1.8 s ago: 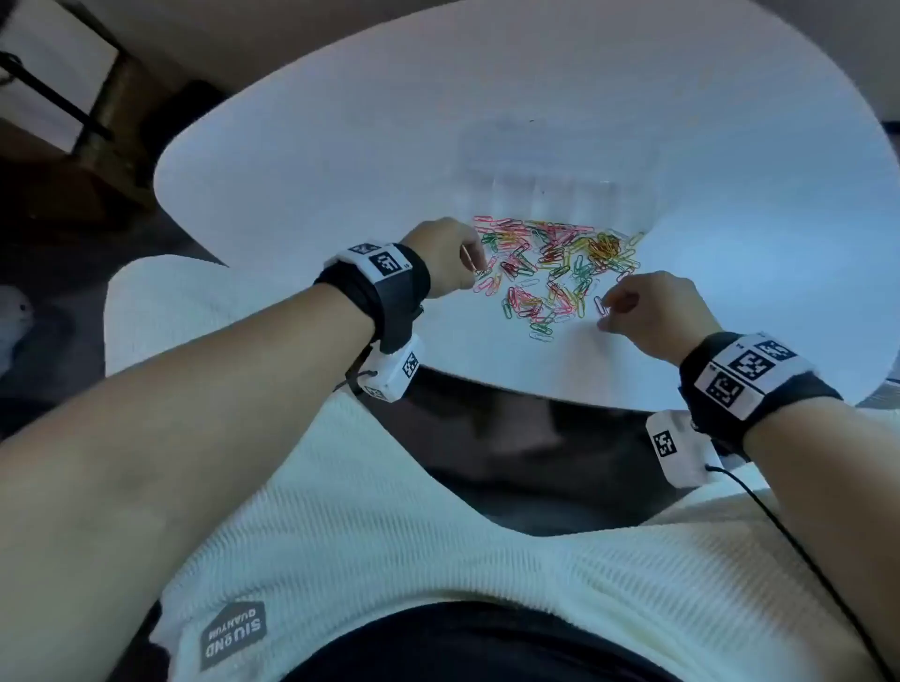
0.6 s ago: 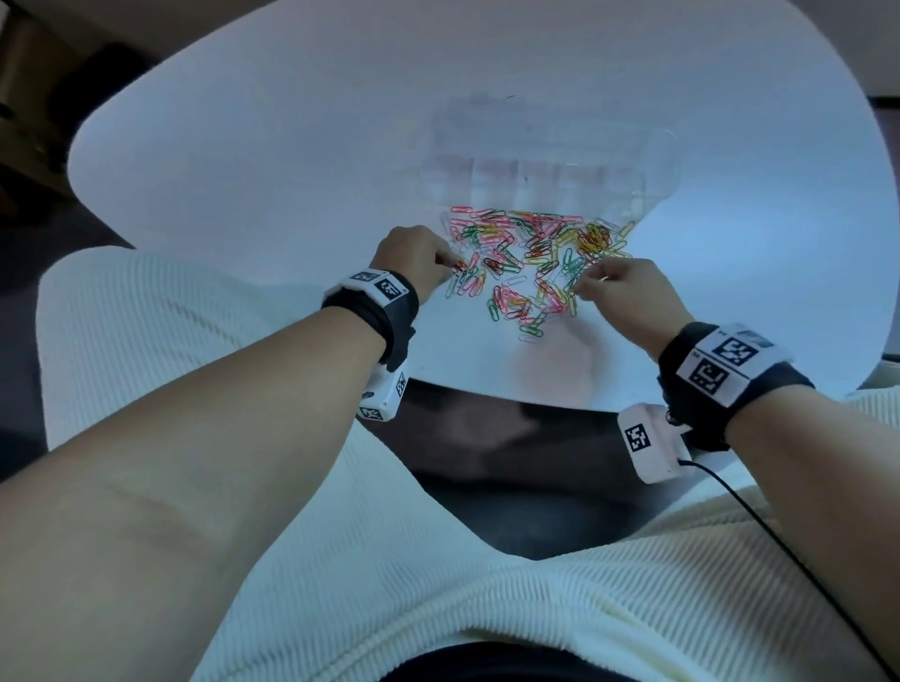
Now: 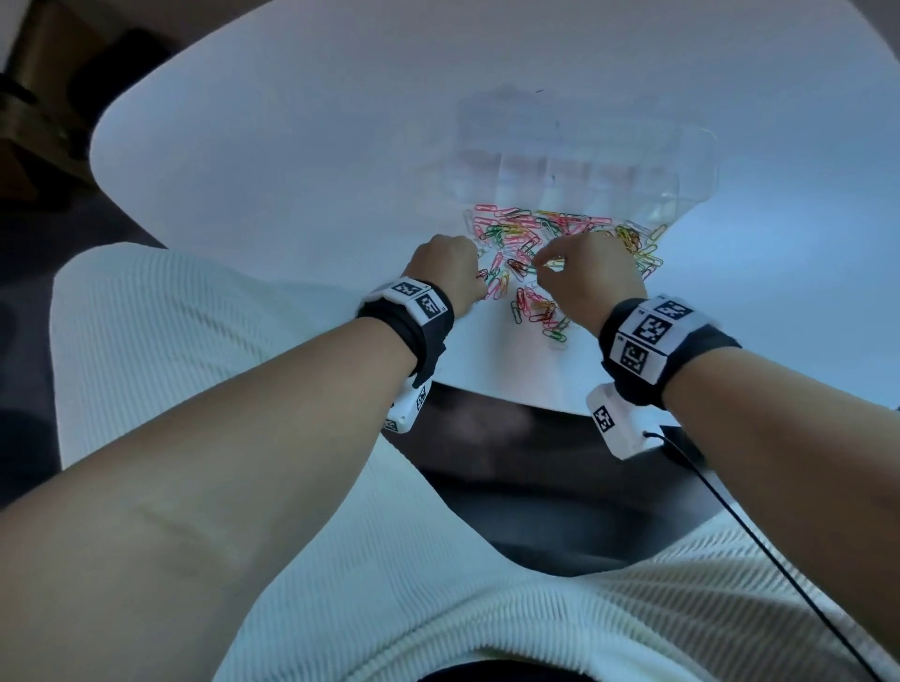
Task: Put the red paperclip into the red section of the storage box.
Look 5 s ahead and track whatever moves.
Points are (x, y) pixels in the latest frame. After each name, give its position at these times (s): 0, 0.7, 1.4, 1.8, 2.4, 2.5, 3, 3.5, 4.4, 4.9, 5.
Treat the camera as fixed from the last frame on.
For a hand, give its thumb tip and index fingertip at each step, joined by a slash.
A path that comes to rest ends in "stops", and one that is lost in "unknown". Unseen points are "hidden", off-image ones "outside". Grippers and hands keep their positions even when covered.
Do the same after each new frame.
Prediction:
red paperclip: hidden hidden (633, 254) hidden hidden hidden (668, 175) stops
left hand: (480, 280)/(468, 282) (477, 270)/(481, 264) (493, 253)/(520, 261) (643, 193)/(623, 208) (673, 186)/(702, 156) (651, 189)/(688, 173) (523, 310)/(537, 304) (546, 295)/(574, 273) (555, 275)/(555, 274) (522, 246)/(545, 253) (526, 253)/(551, 256)
right hand: (546, 263)/(531, 259) (540, 263)/(538, 265) (634, 259)/(648, 260) (732, 134)/(737, 161) (808, 116)/(765, 137) (781, 150)/(753, 158) (628, 255)/(624, 244) (586, 313)/(605, 299) (629, 281)/(611, 285) (589, 288)/(586, 280) (589, 291)/(587, 282)

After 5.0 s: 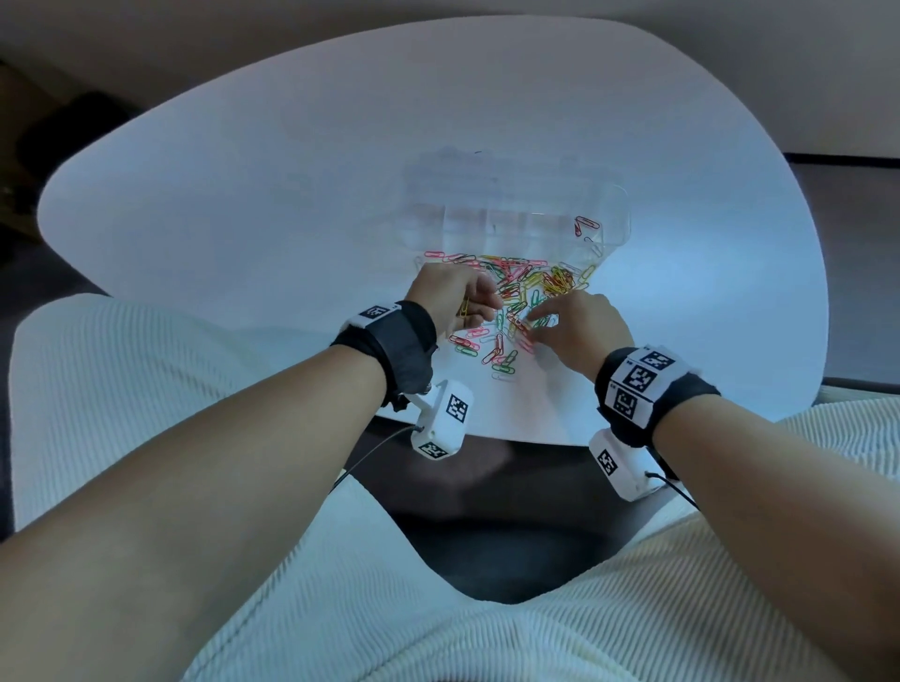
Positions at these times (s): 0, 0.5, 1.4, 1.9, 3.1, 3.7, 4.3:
left hand: (470, 294)/(492, 297) (477, 265)/(495, 292) (446, 303)/(448, 303) (461, 315)/(459, 319) (453, 289)/(487, 291) (504, 256)/(497, 282) (533, 217)/(581, 185)
right hand: (531, 326)/(529, 318) (583, 256)/(540, 284) (538, 333)/(549, 336) (524, 344)/(542, 346) (579, 307)/(578, 311) (593, 219)/(594, 204) (612, 268)/(598, 275)

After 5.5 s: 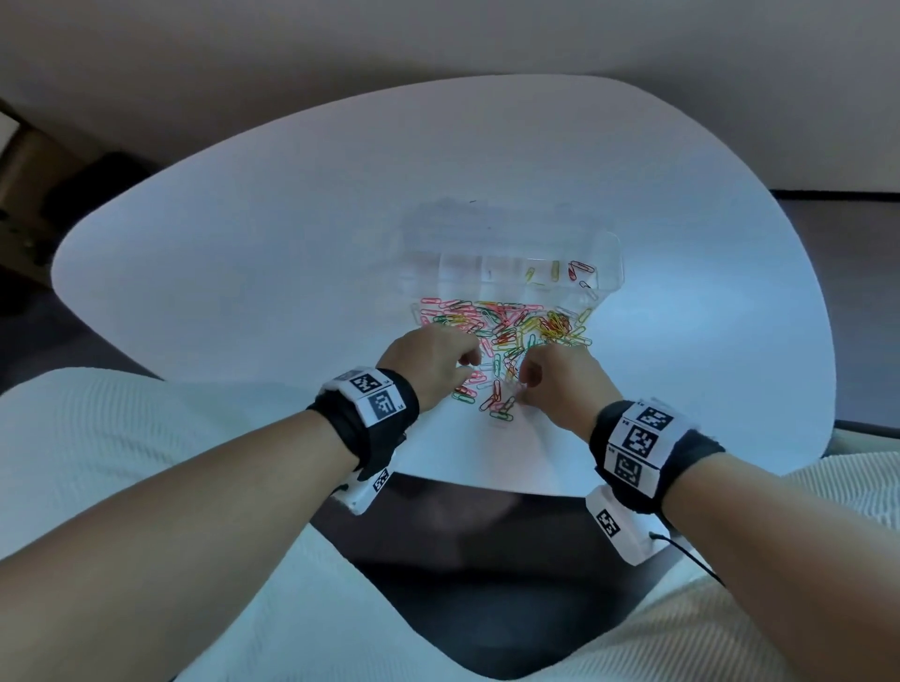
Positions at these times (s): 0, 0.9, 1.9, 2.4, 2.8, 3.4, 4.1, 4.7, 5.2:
left hand: (470, 362)/(476, 360) (479, 366)/(486, 359) (472, 372)/(480, 383) (476, 369)/(474, 361) (468, 369)/(464, 369) (480, 325)/(461, 348) (467, 357)/(466, 371) unknown
right hand: (522, 391)/(526, 386) (537, 361)/(529, 363) (547, 346)/(547, 349) (508, 398)/(505, 396) (521, 380)/(525, 383) (519, 373)/(534, 393) (562, 256)/(551, 289) (532, 181)/(517, 227) (604, 223)/(572, 248)

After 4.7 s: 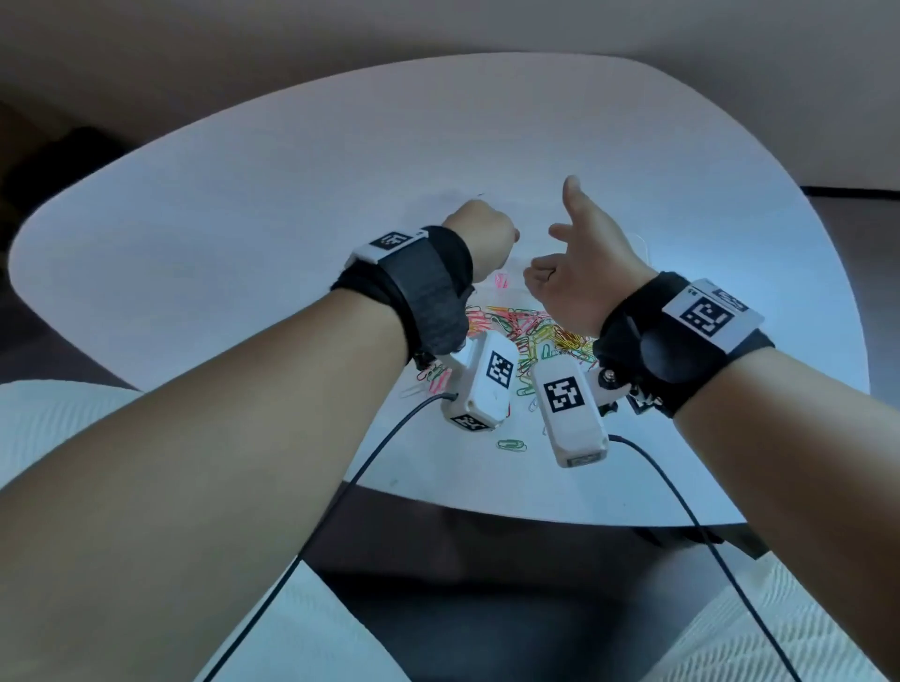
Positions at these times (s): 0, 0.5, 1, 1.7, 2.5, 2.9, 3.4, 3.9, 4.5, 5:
right hand: (558, 178)/(535, 227) (643, 230)/(602, 257) (525, 388)/(516, 387) (483, 399)/(473, 399) (497, 393)/(504, 399) (492, 403)/(510, 410) (510, 371)/(510, 379) (462, 377)/(446, 379) (471, 389)/(462, 377) (482, 375)/(470, 368)

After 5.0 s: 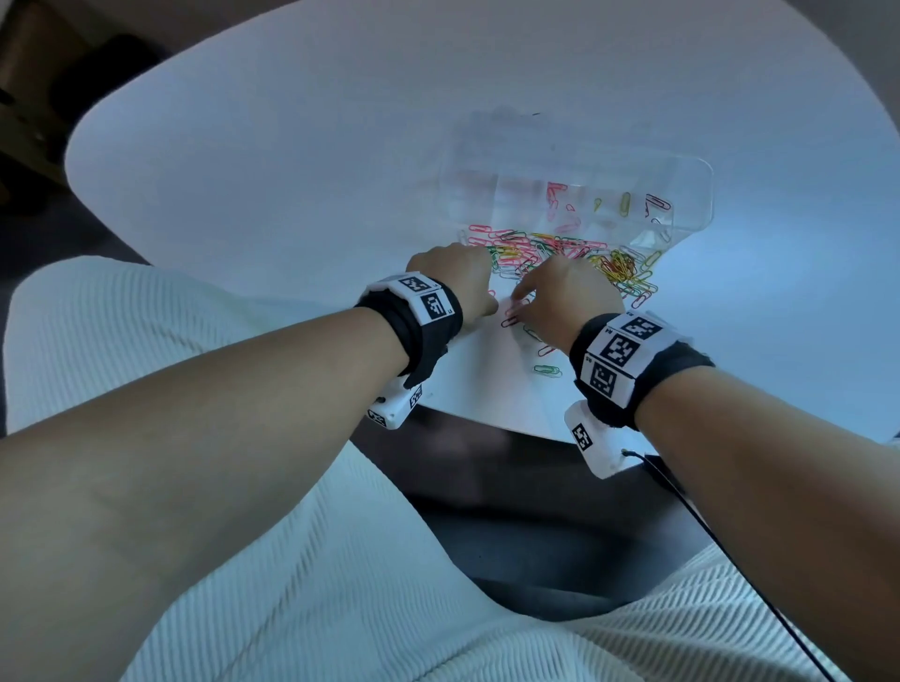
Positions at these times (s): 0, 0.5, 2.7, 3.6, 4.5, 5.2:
left hand: (490, 296)/(480, 286) (501, 273)/(482, 290) (582, 133)/(596, 150) (526, 323)/(526, 307) (526, 315)/(541, 316) (491, 241)/(497, 261)
right hand: (523, 301)/(511, 294) (512, 322)/(543, 316) (667, 164)/(648, 172) (572, 324)/(578, 331) (559, 341)/(567, 340) (592, 303)/(598, 316)

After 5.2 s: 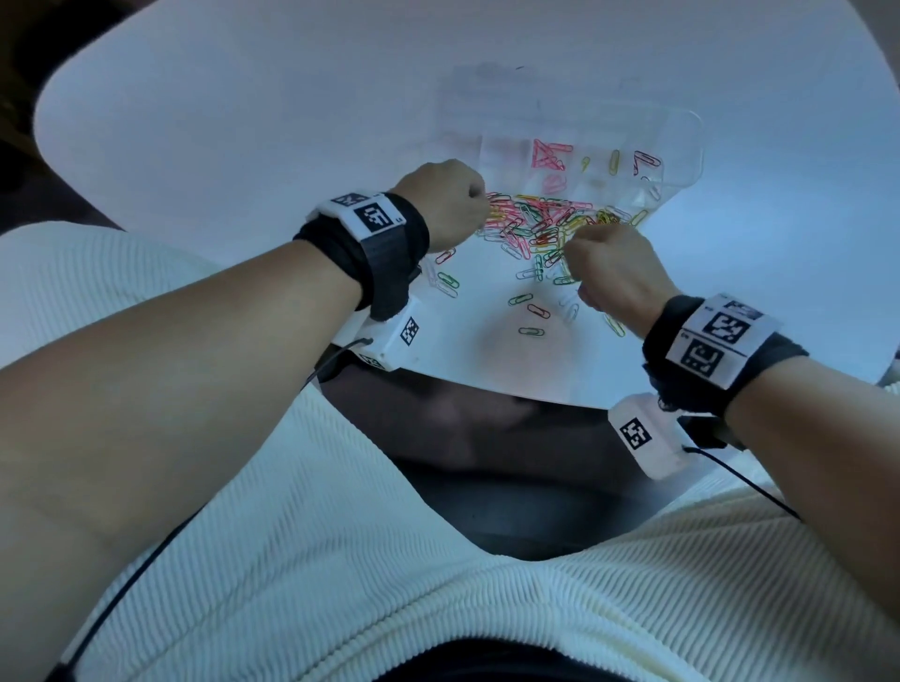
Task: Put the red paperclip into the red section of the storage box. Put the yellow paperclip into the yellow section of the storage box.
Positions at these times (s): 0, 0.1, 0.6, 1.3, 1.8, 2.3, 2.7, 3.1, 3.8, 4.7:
left hand: (473, 202)/(479, 223) (474, 202)/(485, 226) (449, 252)/(459, 253) (448, 257)/(458, 257) (486, 207)/(486, 212) (503, 196)/(509, 213) (501, 217)/(522, 220) (548, 205)/(573, 204) (669, 149)/(709, 142) (560, 273)/(579, 254)
right hand: (574, 263)/(580, 275) (597, 265)/(602, 260) (574, 311)/(549, 294) (533, 318)/(546, 314) (545, 295)/(559, 292) (555, 276)/(564, 298) (616, 257)/(644, 241) (686, 180)/(672, 164) (821, 35)/(757, 96) (605, 279)/(611, 275)

